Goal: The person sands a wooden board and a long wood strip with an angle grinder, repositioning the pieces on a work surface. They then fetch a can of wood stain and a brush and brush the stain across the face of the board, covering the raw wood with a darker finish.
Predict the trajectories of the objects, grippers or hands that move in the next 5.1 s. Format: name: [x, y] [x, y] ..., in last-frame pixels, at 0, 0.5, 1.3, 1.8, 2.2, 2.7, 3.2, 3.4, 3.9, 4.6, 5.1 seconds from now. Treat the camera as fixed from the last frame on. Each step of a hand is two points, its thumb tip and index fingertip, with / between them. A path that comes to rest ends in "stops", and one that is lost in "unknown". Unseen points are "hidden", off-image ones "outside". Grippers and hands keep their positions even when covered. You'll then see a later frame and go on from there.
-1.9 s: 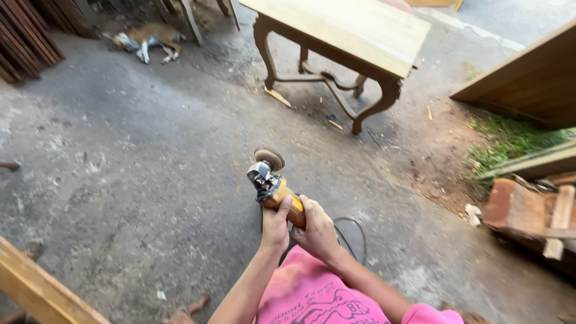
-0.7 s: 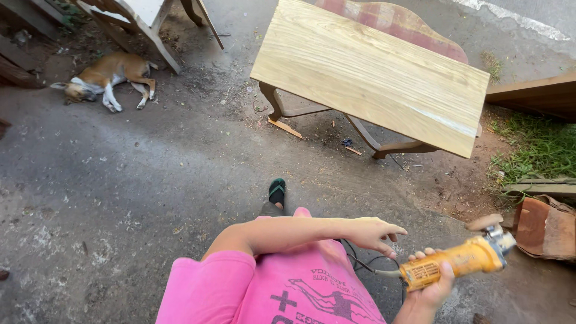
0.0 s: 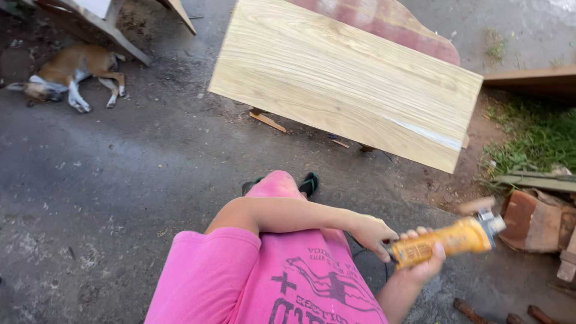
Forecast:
yellow angle grinder: [452, 240] [461, 233] [472, 243] [471, 239] [459, 253] [449, 258] [453, 239] [447, 231] [452, 253] [462, 193] [409, 176]
pale wooden board: [347, 83] [347, 83] [362, 67] [356, 72] [341, 76] [338, 84] [338, 84] [338, 84] [339, 83] [348, 73] [331, 93]
left hand: [385, 265]/[396, 245] [320, 130]/[336, 104] [335, 83]/[355, 74] [329, 90]/[346, 83] [314, 110]/[339, 98] [352, 166]/[347, 165] [385, 247]/[382, 235] [382, 240]/[388, 226] [315, 113]/[343, 99] [353, 79]/[355, 54] [340, 102]/[342, 98]
right hand: [438, 248]/[430, 234] [448, 238]/[439, 225] [461, 243]/[453, 232] [458, 237]/[444, 226] [447, 255]/[441, 241] [438, 259]/[432, 247] [436, 239]/[434, 225] [427, 231]/[426, 222] [429, 249]/[432, 243] [424, 203]/[439, 196] [384, 196]/[400, 186]

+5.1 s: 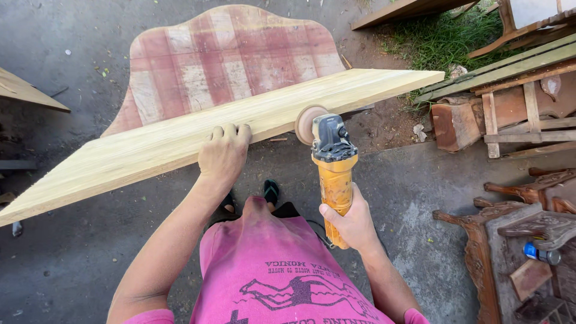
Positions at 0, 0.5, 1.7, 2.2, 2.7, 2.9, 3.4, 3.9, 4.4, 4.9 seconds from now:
yellow angle grinder: [335, 176] [321, 181] [337, 172] [409, 151] [386, 154] [420, 143] [392, 149] [410, 143] [453, 135] [388, 132]
pale wooden board: [229, 128] [232, 132] [241, 131] [241, 130] [238, 125] [237, 125] [235, 122] [236, 122] [232, 121] [267, 91]
left hand: [239, 138]/[238, 133] [239, 141]/[237, 137] [219, 155]/[216, 143] [215, 157]/[209, 146] [201, 155]/[197, 144] [199, 156]/[192, 146] [195, 149]/[185, 139] [192, 151]/[185, 142] [196, 147]/[193, 135] [136, 125]/[113, 94]
right hand: [323, 207]/[332, 188] [311, 212]/[323, 194] [335, 206]/[349, 178] [393, 176]/[404, 164] [377, 183]/[390, 166] [405, 164]/[414, 153] [385, 175]/[396, 160] [401, 168]/[411, 155] [433, 154]/[437, 145] [373, 159]/[373, 139]

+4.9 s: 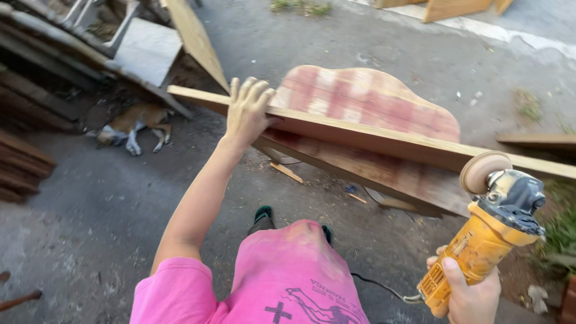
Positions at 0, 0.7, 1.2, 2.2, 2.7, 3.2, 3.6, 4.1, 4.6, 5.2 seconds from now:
yellow angle grinder: [481, 243] [277, 178] [237, 171] [280, 190] [352, 212] [299, 191] [234, 168] [269, 175] [381, 207] [362, 193]
pale wooden board: [378, 144] [328, 133] [306, 133] [328, 140] [337, 145] [340, 140] [327, 136] [340, 140] stops
left hand: [272, 117]/[273, 91] [223, 116]/[217, 106] [230, 127]/[221, 115] [217, 125]/[211, 114] [214, 120]/[207, 116] [221, 120]/[213, 111] [223, 121]/[215, 110] [218, 117]/[212, 109] [206, 108]/[202, 106] [204, 103]/[197, 101]
right hand: [448, 258]/[461, 240] [255, 204]/[274, 190] [216, 195]/[239, 183] [257, 212]/[283, 203] [325, 227]/[344, 223] [276, 212]/[298, 202] [216, 190]/[243, 176] [248, 197]/[278, 185] [353, 223]/[377, 218] [340, 218]/[368, 212]

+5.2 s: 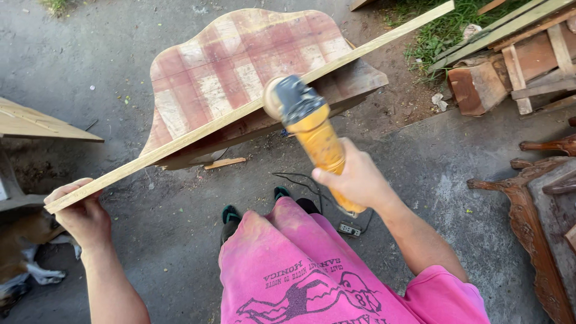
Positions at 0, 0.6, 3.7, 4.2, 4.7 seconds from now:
pale wooden board: [252, 106] [238, 115] [243, 110] [244, 101] [240, 99]
left hand: [85, 181]/[75, 186] [86, 189]/[80, 193] [142, 150]/[120, 157] [249, 173]/[228, 151] [239, 173]/[238, 148]
right hand: [317, 173]/[330, 150] [305, 176]/[321, 151] unknown

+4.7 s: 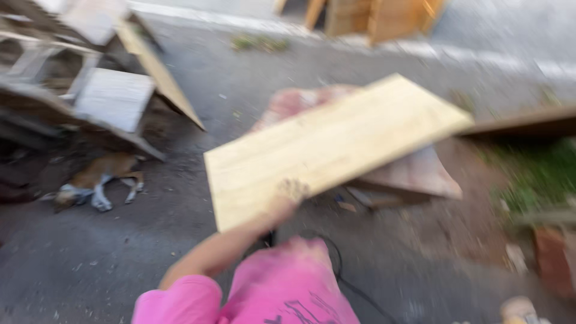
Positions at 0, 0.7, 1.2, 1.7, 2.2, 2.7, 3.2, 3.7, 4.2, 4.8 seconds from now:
yellow angle grinder: hidden [497, 281] [354, 183] [247, 202] [251, 208] [312, 181] [398, 190] [419, 224] [334, 195] [303, 197]
pale wooden board: [328, 148] [329, 104] [300, 111] [276, 124] [284, 121] [303, 115] [302, 103] [319, 117] [316, 139] [316, 146]
left hand: [294, 203]/[306, 183] [215, 155]/[206, 148] [199, 169]/[193, 162] [210, 183]/[204, 172] [210, 185]/[204, 173] [206, 186]/[203, 175] [219, 161]/[199, 139] [231, 139]/[218, 134] [230, 145]/[216, 141] [222, 153]/[219, 150]

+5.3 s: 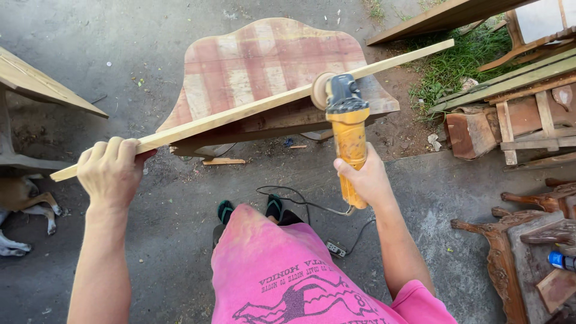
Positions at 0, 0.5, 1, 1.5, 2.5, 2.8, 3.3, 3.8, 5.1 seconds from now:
yellow angle grinder: [349, 137] [391, 140] [331, 156] [372, 142] [415, 123] [439, 113] [408, 120] [438, 109] [479, 156]
pale wooden board: [261, 105] [271, 103] [260, 108] [273, 106] [274, 110] [274, 103] [263, 108] [260, 110] [281, 131]
left hand: [150, 149]/[131, 154] [197, 128]/[196, 118] [247, 123]/[247, 114] [240, 122]/[241, 119] [217, 141]/[219, 142] [206, 134]/[208, 135] [193, 140]/[197, 145] [196, 142]/[199, 146] [246, 177]/[259, 155]
right hand: [338, 162]/[347, 151] [375, 162]/[380, 150] [325, 184]/[336, 162] [364, 165]/[374, 148] [406, 145]/[416, 130] [426, 134]/[433, 124] [409, 145]/[416, 127] [429, 130]/[436, 118] [471, 163]/[464, 160]

